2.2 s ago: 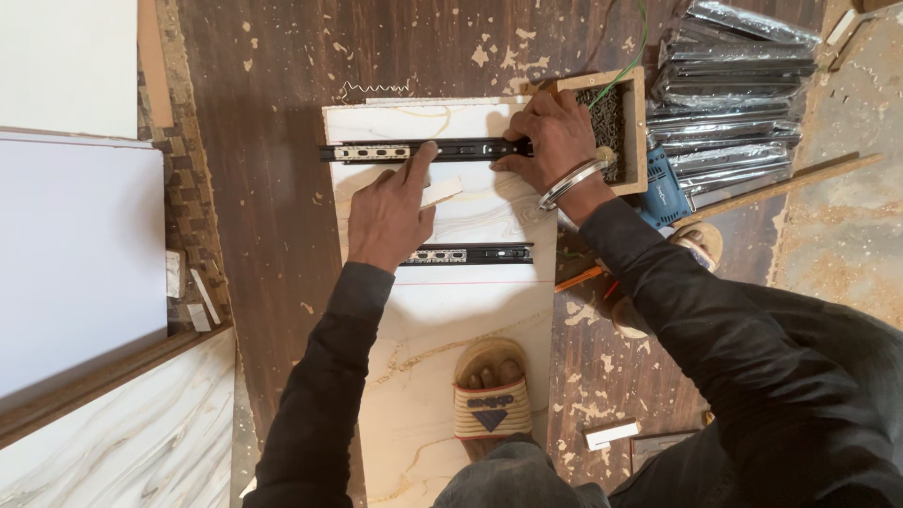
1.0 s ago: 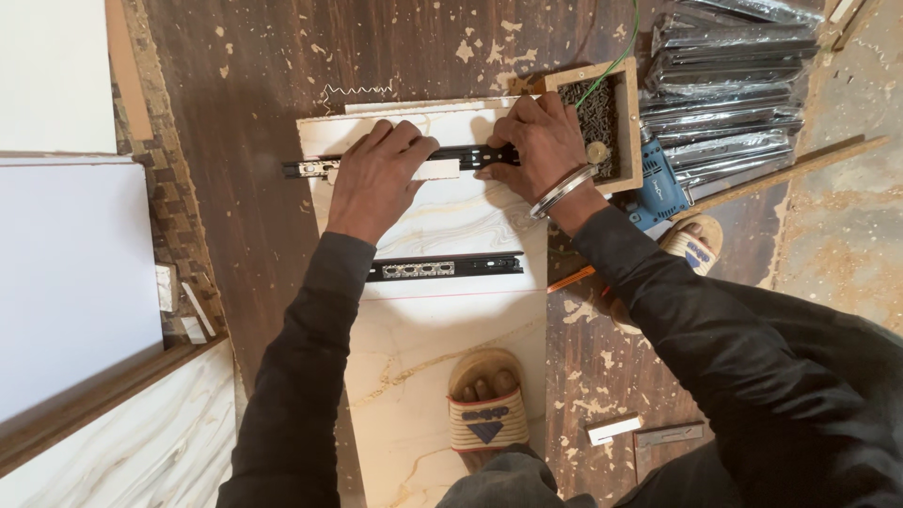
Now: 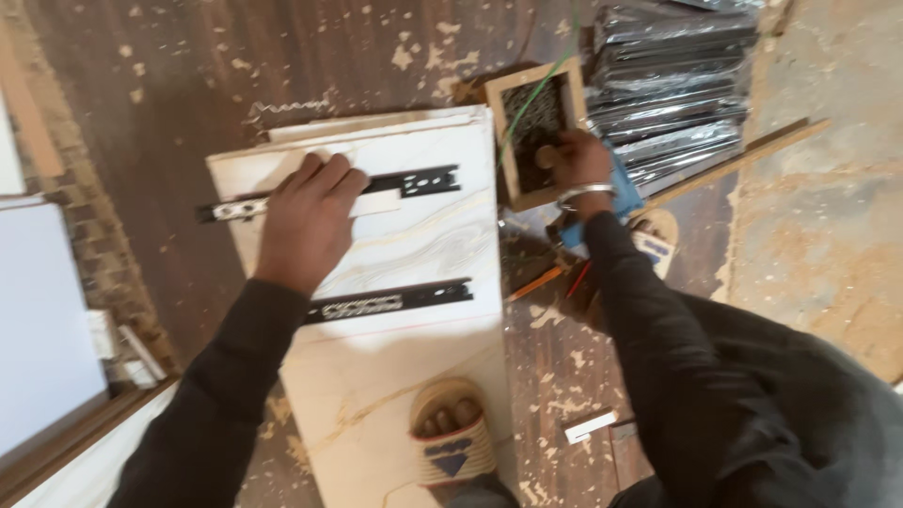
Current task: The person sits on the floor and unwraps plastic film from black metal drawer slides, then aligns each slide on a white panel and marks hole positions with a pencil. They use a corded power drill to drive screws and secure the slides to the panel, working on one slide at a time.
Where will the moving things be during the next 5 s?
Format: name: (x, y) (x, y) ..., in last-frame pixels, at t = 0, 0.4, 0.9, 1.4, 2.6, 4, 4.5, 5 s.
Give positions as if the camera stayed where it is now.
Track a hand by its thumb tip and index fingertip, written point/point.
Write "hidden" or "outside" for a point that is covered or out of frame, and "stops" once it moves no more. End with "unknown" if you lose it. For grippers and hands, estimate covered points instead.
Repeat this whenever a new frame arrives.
blue corded power drill: (618, 190) (618, 190) (618, 190) (618, 190) (604, 216) (597, 229) stops
right hand: (544, 137)/(554, 124) (532, 132)/(544, 124) (555, 141)/(564, 143) (560, 139)/(552, 143) (627, 132)/(619, 139) (589, 141)/(591, 135) (588, 156)/(599, 139) (590, 231)/(589, 246)

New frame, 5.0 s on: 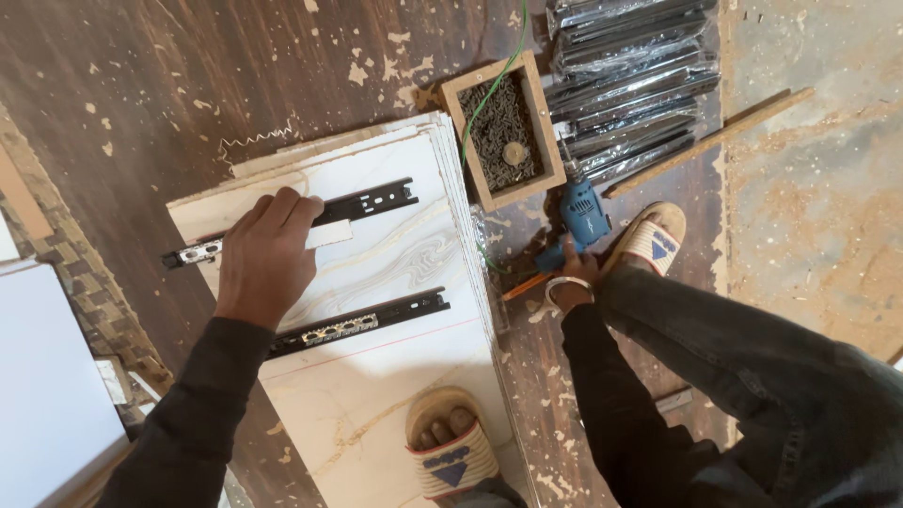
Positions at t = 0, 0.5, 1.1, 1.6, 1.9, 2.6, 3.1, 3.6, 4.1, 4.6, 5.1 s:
black metal drawer slide: (292, 226) (294, 225) (292, 227) (293, 221) (291, 218) (294, 211) stops
small white spacer strip: (313, 237) (307, 242) (302, 240) (315, 226) (321, 216) (332, 206) stops
blue corded power drill: (581, 214) (581, 197) (589, 192) (696, 123) (638, 83) (563, 142) (543, 157) (537, 156) (503, 179) (475, 188) (465, 198)
small dark screw: hidden hidden hidden hidden (440, 96) (393, 180) (391, 193) (392, 192) (376, 206) (360, 215) (359, 219)
left hand: (297, 238)/(315, 212) (300, 240)/(314, 208) (296, 244)/(312, 211) (306, 233)/(316, 211) (308, 222)/(313, 203) (307, 205)/(315, 197) (308, 202)/(315, 194) stops
right hand: (571, 220)/(574, 234) (563, 204)/(574, 214) (595, 206)/(580, 206) (688, 167)/(664, 164) (669, 144)/(659, 110) (597, 184)/(585, 103) (574, 199)/(570, 127) (576, 199)/(557, 110) (546, 213)/(524, 114) (534, 223)/(483, 118) (527, 232)/(461, 136)

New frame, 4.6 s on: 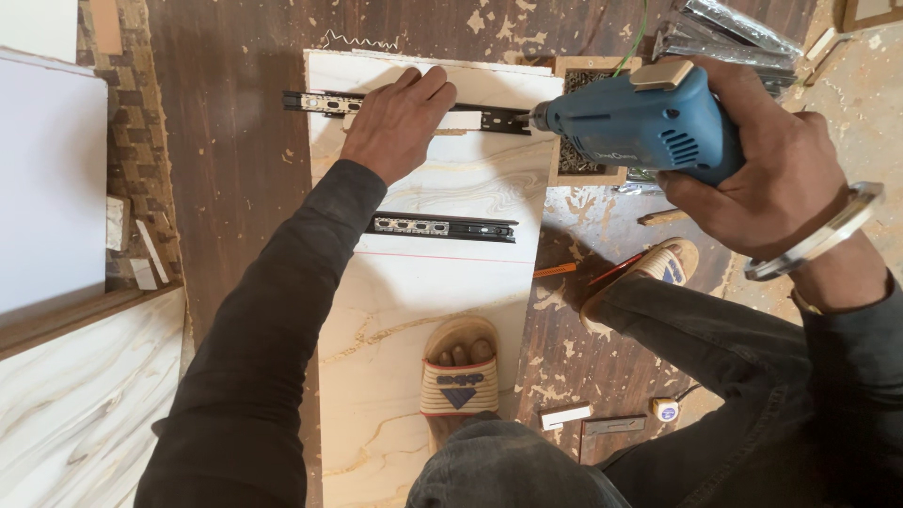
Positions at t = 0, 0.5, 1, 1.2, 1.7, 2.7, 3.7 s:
blue corded power drill: (642, 123) (634, 127) (637, 125) (639, 122) (653, 112) (603, 126) (591, 128)
right hand: (666, 175)/(684, 63) (659, 180)/(661, 70) (664, 176)/(669, 64) (667, 173)/(669, 62) (683, 162)/(708, 61) (644, 172)/(619, 73) (635, 169)/(595, 65)

